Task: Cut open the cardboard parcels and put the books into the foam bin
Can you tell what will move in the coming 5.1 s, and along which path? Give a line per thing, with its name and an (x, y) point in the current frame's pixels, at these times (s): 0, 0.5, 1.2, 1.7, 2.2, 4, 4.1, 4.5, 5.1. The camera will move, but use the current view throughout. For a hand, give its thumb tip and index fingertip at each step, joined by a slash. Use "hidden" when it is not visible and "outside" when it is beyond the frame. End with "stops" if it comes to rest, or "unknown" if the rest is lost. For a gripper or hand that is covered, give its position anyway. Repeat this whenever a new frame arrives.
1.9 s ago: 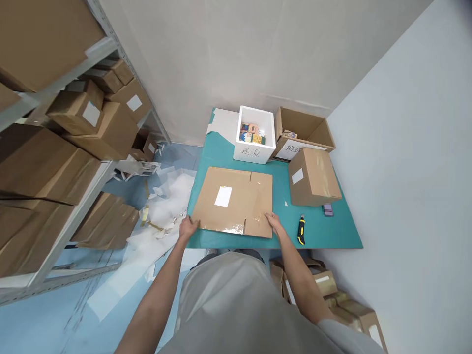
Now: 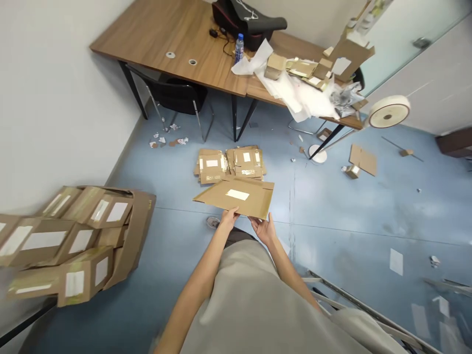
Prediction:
flattened cardboard box with white label: (237, 198) (244, 182) (197, 83) (198, 55) (198, 55) hidden hidden hidden hidden
left hand: (239, 207)/(237, 203) (251, 197)/(247, 194) (213, 87)/(205, 83) (191, 140)/(187, 147) (122, 242)/(136, 234) unknown
right hand: (264, 209)/(256, 209) (268, 207)/(269, 203) (241, 90)/(242, 87) (207, 120)/(205, 121) (144, 223)/(145, 229) outside outside outside outside

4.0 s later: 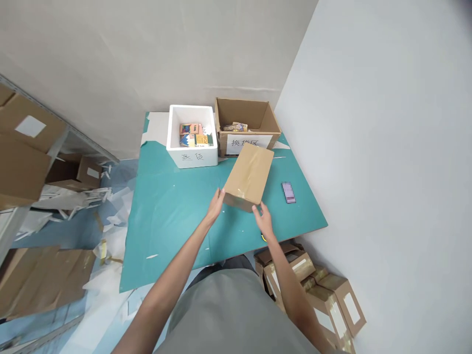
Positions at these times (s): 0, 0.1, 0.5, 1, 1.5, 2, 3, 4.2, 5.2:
taped oblong cardboard parcel: (249, 176) (234, 187) (208, 214) (187, 225) (183, 225) (185, 223) (190, 235) (184, 227) (177, 243)
right hand: (246, 214)/(248, 206) (232, 229)/(235, 218) (244, 214)/(249, 205) (233, 244)/(234, 233) (236, 229)/(238, 219) (232, 238)/(234, 240) (236, 238)/(238, 237) (235, 240)/(237, 239) (239, 229)/(240, 227)

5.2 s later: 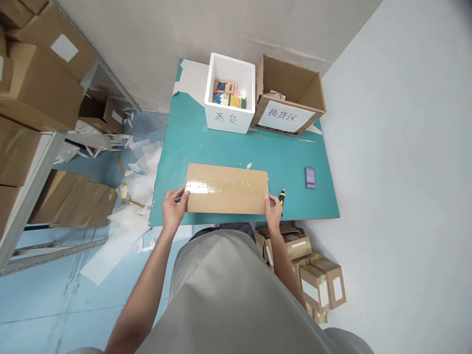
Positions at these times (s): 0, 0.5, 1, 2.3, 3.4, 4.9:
taped oblong cardboard parcel: (226, 190) (241, 187) (249, 190) (195, 192) (229, 179) (239, 194)
yellow and black utility knife: (282, 201) (282, 201) (282, 201) (282, 201) (282, 201) (291, 197)
left hand: (188, 191)/(187, 188) (233, 202)/(224, 182) (283, 223)/(271, 195) (145, 204)/(147, 205) (196, 197)/(193, 192) (209, 200)/(208, 190)
right hand: (267, 197)/(266, 196) (287, 199)/(283, 200) unknown

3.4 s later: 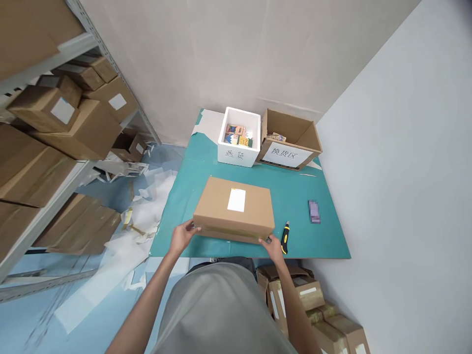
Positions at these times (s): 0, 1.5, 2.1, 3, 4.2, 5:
taped oblong cardboard parcel: (235, 209) (245, 225) (254, 227) (248, 226) stops
yellow and black utility knife: (285, 238) (297, 231) (257, 223) (241, 229) stops
left hand: (203, 227)/(199, 222) (215, 230)/(214, 220) (233, 235)/(233, 222) stops
right hand: (259, 237)/(261, 233) (293, 232)/(295, 230) (254, 227)/(258, 224) (237, 233)/(246, 228) stops

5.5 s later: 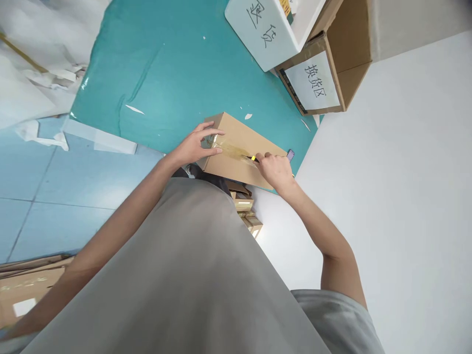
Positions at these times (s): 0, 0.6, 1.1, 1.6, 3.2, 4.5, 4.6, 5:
taped oblong cardboard parcel: (242, 151) (248, 151) (244, 151) (242, 152) (260, 161) (264, 161) stops
yellow and black utility knife: (255, 159) (267, 163) (283, 171) (288, 175) (304, 175) (245, 175) (244, 171) (241, 194)
left hand: (222, 152)/(224, 134) (225, 148)/(221, 131) (226, 147)/(217, 127) (224, 148)/(217, 127) unknown
right hand: (255, 161)/(259, 160) (267, 166)/(269, 164) (283, 173)/(283, 172) (288, 177)/(287, 176) (300, 166)/(298, 171) (245, 184)/(253, 163) (245, 181)/(251, 161) (241, 200)/(245, 180)

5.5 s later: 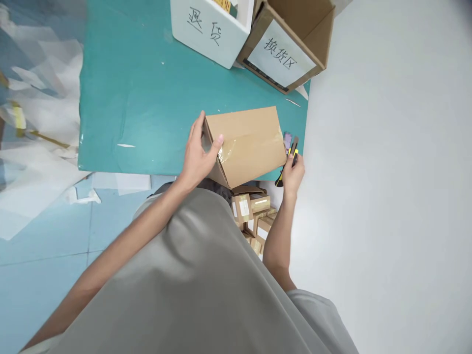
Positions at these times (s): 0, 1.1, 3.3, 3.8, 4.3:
taped oblong cardboard parcel: (245, 147) (232, 139) (159, 129) (233, 146) (227, 146)
yellow and black utility knife: (291, 160) (262, 162) (228, 160) (273, 160) hidden
left hand: (224, 137)/(209, 109) (257, 161)/(263, 151) (54, 99)/(49, 97) unknown
right hand: (294, 155)/(291, 155) (263, 166)/(265, 152) (223, 150)/(224, 152) (272, 156)/(270, 162) unknown

